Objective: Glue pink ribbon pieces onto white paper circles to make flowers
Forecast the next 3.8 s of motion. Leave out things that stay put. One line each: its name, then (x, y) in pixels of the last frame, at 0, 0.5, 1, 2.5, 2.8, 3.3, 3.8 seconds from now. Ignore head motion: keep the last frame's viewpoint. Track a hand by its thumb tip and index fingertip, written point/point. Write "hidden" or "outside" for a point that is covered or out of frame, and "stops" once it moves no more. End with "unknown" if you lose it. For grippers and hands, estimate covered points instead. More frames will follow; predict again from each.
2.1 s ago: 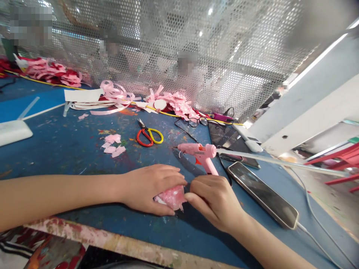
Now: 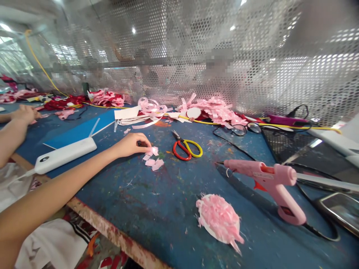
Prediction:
small pink ribbon piece: (154, 151) (150, 140) (178, 155) hidden (212, 165) stops
left hand: (152, 147)/(150, 146) (152, 139)/(152, 140) (183, 146)/(182, 151) (215, 159)/(209, 159) (210, 162)/(213, 160) (213, 162)/(211, 161) (217, 167)/(210, 160)

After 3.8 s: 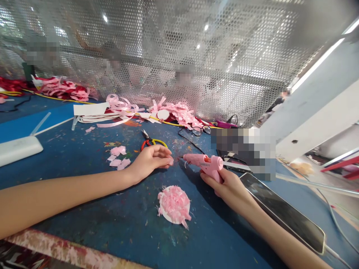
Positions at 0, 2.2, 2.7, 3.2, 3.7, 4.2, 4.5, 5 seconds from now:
small pink ribbon piece: (171, 161) (173, 163) (172, 163) (172, 162) (175, 166) (186, 196) stops
left hand: (174, 160)/(170, 154) (171, 162)/(167, 149) (171, 162)/(166, 149) (174, 162)/(166, 149) (178, 165)/(169, 150) (187, 197)/(180, 170) (187, 196)/(179, 168) (188, 198)/(180, 172)

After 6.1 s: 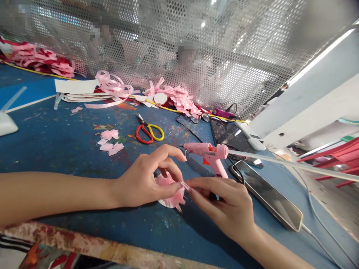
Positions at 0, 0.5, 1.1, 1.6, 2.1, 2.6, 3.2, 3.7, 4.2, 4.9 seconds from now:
small pink ribbon piece: (185, 185) (184, 188) (184, 188) (183, 189) (183, 190) (184, 190) (183, 191) (183, 189) (183, 194) (184, 196)
left hand: (178, 184)/(183, 162) (176, 188)/(185, 168) (180, 188)/(187, 170) (181, 192)/(189, 174) (180, 190)/(189, 178) (181, 192)/(189, 180) (180, 190)/(190, 183) (177, 187)/(189, 187) (178, 189)/(188, 189) (178, 190)/(187, 190)
right hand: (191, 184)/(185, 186) (189, 188)/(186, 192) (190, 188)/(187, 192) (188, 190)/(187, 194) (187, 188)/(186, 193) (189, 190)/(187, 192) (188, 191)/(186, 196) (189, 192)/(186, 198) (189, 196)/(190, 202) (192, 207)/(187, 200)

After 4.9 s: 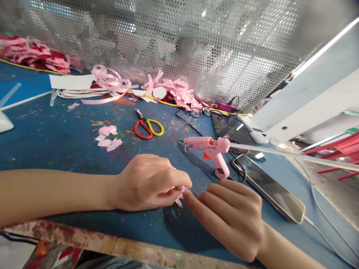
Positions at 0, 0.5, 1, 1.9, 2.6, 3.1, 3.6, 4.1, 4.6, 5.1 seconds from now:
small pink ribbon piece: (183, 191) (188, 190) (189, 197) (187, 194) (187, 177) hidden hidden hidden hidden hidden
left hand: (178, 185)/(186, 185) (178, 187)/(186, 178) (188, 201)/(191, 193) (186, 196)/(186, 196) (185, 174)/(184, 179) (182, 160)/(174, 176) (176, 156)/(153, 175) (182, 162)/(182, 165) (177, 142)/(162, 169) (161, 115)/(162, 118)
right hand: (193, 201)/(187, 195) (197, 203)/(190, 195) (206, 214)/(190, 204) (196, 198)/(195, 200) (194, 177)/(196, 183) stops

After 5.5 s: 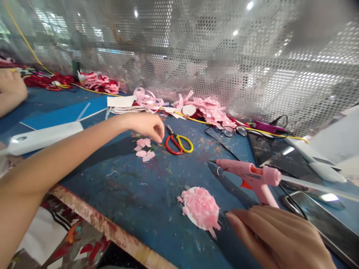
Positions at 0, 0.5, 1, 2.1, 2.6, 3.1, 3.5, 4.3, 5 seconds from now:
pink hot glue gun: (252, 176) (252, 176) (252, 176) (252, 176) (252, 176) (253, 174) (253, 175) (246, 208) (245, 209)
small pink ribbon piece: hidden hidden hidden hidden (168, 141) (196, 165) (194, 165) (195, 169) (195, 170)
left hand: (163, 140)/(159, 140) (151, 141)/(147, 141) (157, 144)/(153, 149) (139, 142)/(145, 136) (167, 145)/(170, 141) (199, 166)/(197, 164) (197, 166)/(196, 163) (196, 170)/(194, 169) (198, 172)/(195, 169)

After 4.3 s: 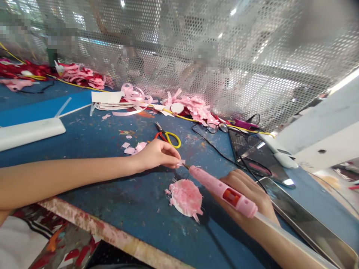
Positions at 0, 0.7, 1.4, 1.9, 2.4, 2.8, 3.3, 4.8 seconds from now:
pink hot glue gun: (223, 192) (224, 193) (235, 169) (225, 180) (200, 183) (206, 170) (215, 156) (216, 157)
small pink ribbon piece: (181, 162) (181, 163) (184, 162) (187, 167) (186, 168) (186, 168) (185, 169) (196, 195)
left hand: (182, 163)/(181, 161) (184, 164)/(181, 162) (185, 163)/(180, 156) (188, 167)/(184, 160) (189, 170)/(183, 163) (187, 167)/(181, 162) (189, 169)/(181, 164) (198, 197)/(192, 171)
right hand: (218, 188)/(221, 193) (221, 188)/(218, 191) (218, 171)/(211, 162) (246, 210)/(275, 223) (218, 195)/(206, 179) (220, 182)/(211, 172) (225, 169)/(219, 164) (201, 196)/(205, 201)

